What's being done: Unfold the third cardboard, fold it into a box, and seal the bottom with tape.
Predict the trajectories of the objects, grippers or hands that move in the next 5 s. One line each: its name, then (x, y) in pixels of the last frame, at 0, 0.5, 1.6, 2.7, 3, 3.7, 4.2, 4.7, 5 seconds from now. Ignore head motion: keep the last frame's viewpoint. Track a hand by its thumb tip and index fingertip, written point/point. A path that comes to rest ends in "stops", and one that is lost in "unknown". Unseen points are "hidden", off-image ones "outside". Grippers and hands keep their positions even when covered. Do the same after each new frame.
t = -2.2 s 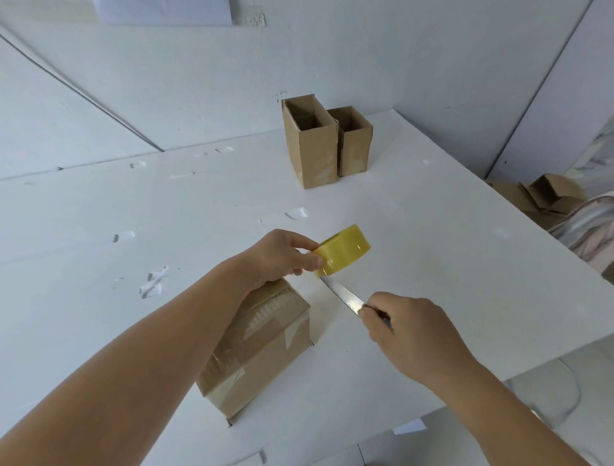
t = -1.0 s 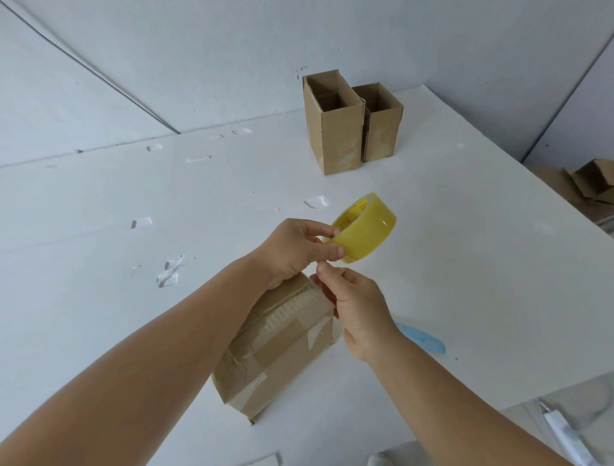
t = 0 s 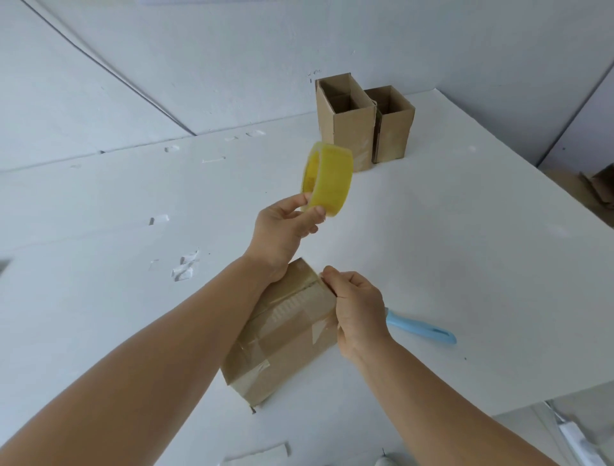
brown cardboard box: (283, 334) (268, 339) (291, 319) (291, 319) (291, 319) (291, 319) (291, 319) (291, 319) (286, 327)
yellow tape roll: (327, 179) (259, 213) (224, 213) (308, 211) (348, 228) (355, 253) (348, 265) (347, 272) (344, 274)
left hand: (326, 208)/(324, 198) (257, 248)/(260, 240) (227, 247)/(233, 234) (249, 238)/(251, 247) (230, 249)/(231, 257) (232, 262)/(235, 264) (240, 271)/(243, 275) (256, 271)/(237, 276) (280, 265)/(282, 258)
right hand: (323, 270)/(330, 284) (310, 281)/(316, 300) (289, 217)/(290, 206) (321, 166)/(313, 179) (332, 199)/(333, 204) (333, 229)/(339, 233) (328, 241)/(332, 246) (323, 249)/(330, 253) (319, 250)/(327, 252)

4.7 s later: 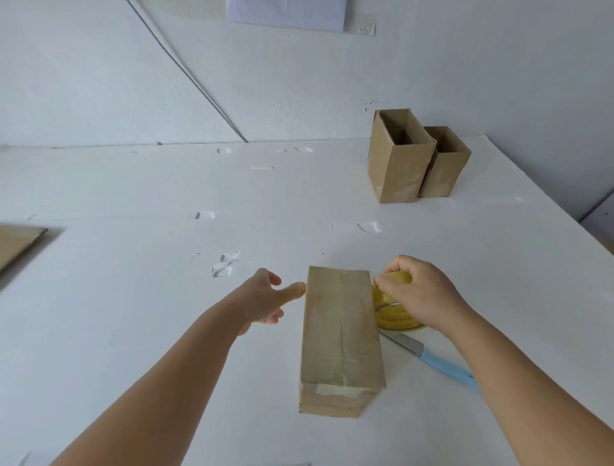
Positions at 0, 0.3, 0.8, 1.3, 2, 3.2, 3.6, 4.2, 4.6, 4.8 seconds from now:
brown cardboard box: (342, 340) (335, 345) (327, 353) (325, 357) (330, 345) (339, 361) (339, 362) (357, 355) (353, 362) (353, 362)
yellow tape roll: (397, 302) (393, 303) (386, 297) (404, 301) (416, 290) (423, 278) (424, 279) (414, 267) (423, 260) (422, 258)
knife with blue handle: (428, 356) (428, 356) (428, 356) (428, 356) (428, 356) (451, 350) (444, 338) (420, 315) (408, 332) (455, 371)
left hand: (305, 283)/(281, 284) (337, 282)/(336, 275) (378, 297)/(368, 263) (363, 290)/(357, 260) (400, 293)/(407, 292) (395, 284)/(404, 277) (400, 283)/(403, 273) (395, 275)/(398, 266) stops
right hand: (376, 274)/(382, 279) (372, 274)/(377, 278) (377, 272)/(375, 270) (386, 278)/(400, 285) (403, 261)/(411, 273) (449, 351)/(464, 368) (446, 326)/(467, 352) (435, 315)/(422, 315) (402, 336)/(403, 331) (387, 289)/(378, 311)

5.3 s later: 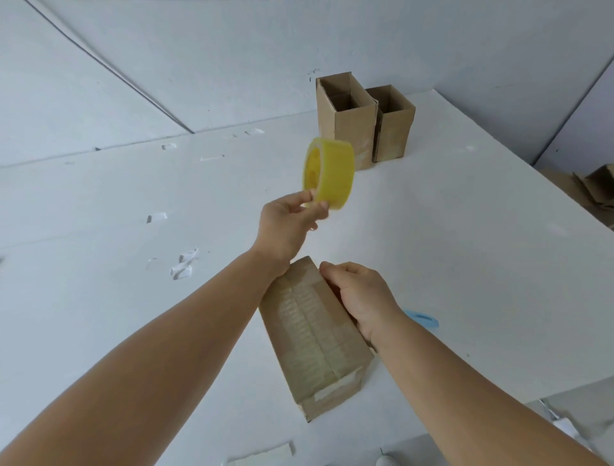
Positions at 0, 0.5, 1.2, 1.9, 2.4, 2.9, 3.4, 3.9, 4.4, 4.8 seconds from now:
brown cardboard box: (315, 336) (311, 338) (302, 291) (303, 306) stops
yellow tape roll: (329, 173) (263, 202) (271, 157) (315, 217) (316, 234) (336, 221) (332, 223) (350, 229) (394, 260) (389, 275)
left hand: (327, 203)/(327, 195) (266, 235)/(267, 225) (272, 189)/(273, 177) (283, 249)/(284, 250) (279, 276)/(277, 275) (287, 266)/(291, 248) (287, 254)/(288, 269) (271, 261)/(270, 278) (251, 298)/(248, 316) (250, 304)/(246, 324)
right hand: (319, 266)/(319, 280) (313, 269)/(328, 292) (311, 228)/(294, 233) (345, 190)/(323, 172) (366, 190)/(333, 174) (392, 157)/(353, 170) (363, 163)/(350, 175) (371, 178)/(364, 183) (371, 252)/(383, 238) (369, 268)/(376, 251)

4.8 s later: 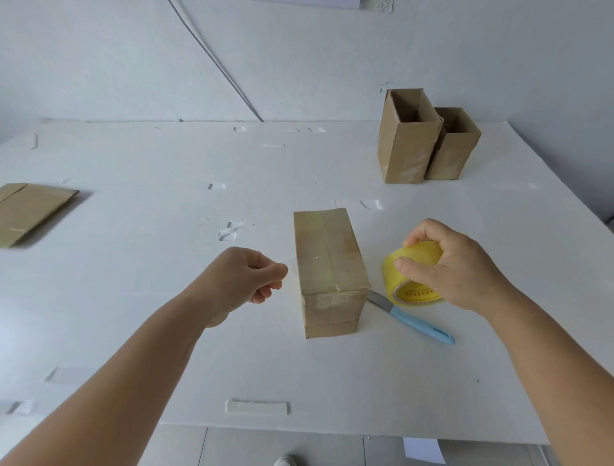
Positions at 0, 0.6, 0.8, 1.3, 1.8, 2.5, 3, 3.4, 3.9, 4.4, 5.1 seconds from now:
brown cardboard box: (330, 273) (330, 273) (330, 273) (328, 268) (328, 267) (330, 275) (319, 252) (325, 248) (328, 276) (325, 279) (323, 284)
yellow tape roll: (414, 274) (395, 294) (389, 295) (386, 296) (385, 297) (386, 295) (387, 286) (394, 269) (399, 249) (405, 229) (407, 230)
knife with blue handle: (402, 315) (402, 315) (402, 315) (402, 315) (402, 315) (402, 315) (402, 315) (402, 315) (402, 315) (402, 315) (407, 291)
left hand: (284, 268)/(278, 283) (295, 278)/(293, 295) (301, 275)/(297, 286) (291, 269)/(301, 280) (283, 308)/(326, 267) (367, 290)/(379, 257) (364, 280)/(356, 262) (369, 275)/(359, 262) (384, 267)/(391, 263) (381, 253)/(389, 246) (385, 254)/(388, 246)
right hand: (397, 263)/(408, 250) (376, 279)/(388, 270) (367, 282)/(379, 271) (362, 283)/(375, 272) (362, 281)/(374, 271) (365, 279)/(373, 266) (381, 261)/(384, 263) (373, 262)/(383, 250) (385, 245)/(385, 231) (393, 277)/(436, 251) (407, 302)/(420, 314)

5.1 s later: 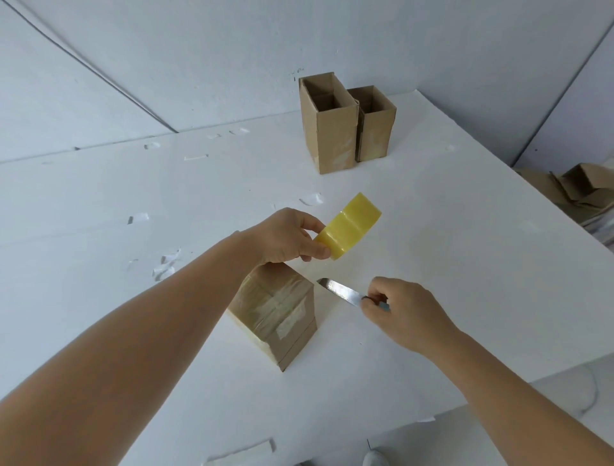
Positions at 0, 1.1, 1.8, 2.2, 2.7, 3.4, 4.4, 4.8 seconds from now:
brown cardboard box: (274, 309) (284, 313) (292, 310) (290, 312) (290, 315) (287, 316) (294, 320) (294, 320)
yellow tape roll: (347, 226) (358, 215) (358, 215) (329, 177) (303, 188) (304, 189) (339, 202) (345, 219)
knife with blue handle: (359, 299) (344, 293) (402, 324) stops
left hand: (332, 256)/(333, 247) (339, 249)/(341, 240) (348, 241)/(344, 231) (327, 209)/(323, 199) (299, 230)/(297, 215) (301, 228)/(298, 213) (315, 214)/(324, 210) (309, 247)/(299, 234)
right hand: (365, 297)/(379, 306) (344, 290)/(345, 289) (326, 263)/(327, 272) (328, 267)/(330, 276) (319, 281)/(316, 287) (333, 281)/(308, 284) (321, 206)/(324, 213) (338, 222)/(347, 235)

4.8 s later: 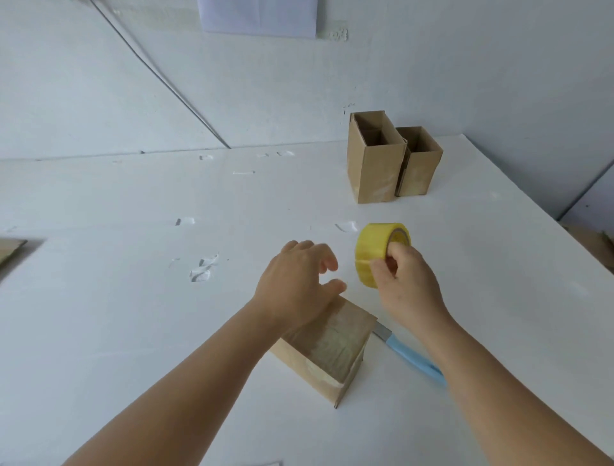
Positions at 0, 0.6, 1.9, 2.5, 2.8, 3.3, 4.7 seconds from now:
brown cardboard box: (324, 344) (322, 339) (285, 265) (271, 226) (287, 203) (326, 163) (337, 162)
yellow tape roll: (382, 253) (420, 303) stops
left hand: (347, 275)/(338, 261) (329, 314)/(318, 272) (235, 250)/(260, 231) (251, 276)/(244, 230) (268, 248)/(272, 216) (302, 196)/(306, 175) (300, 234)/(292, 208)
right hand: (377, 255)/(385, 269) (357, 301)/(357, 299) (340, 278)/(328, 264) (276, 273)/(282, 237) (303, 247)/(316, 213) (338, 199)/(340, 190) (310, 233)/(319, 208)

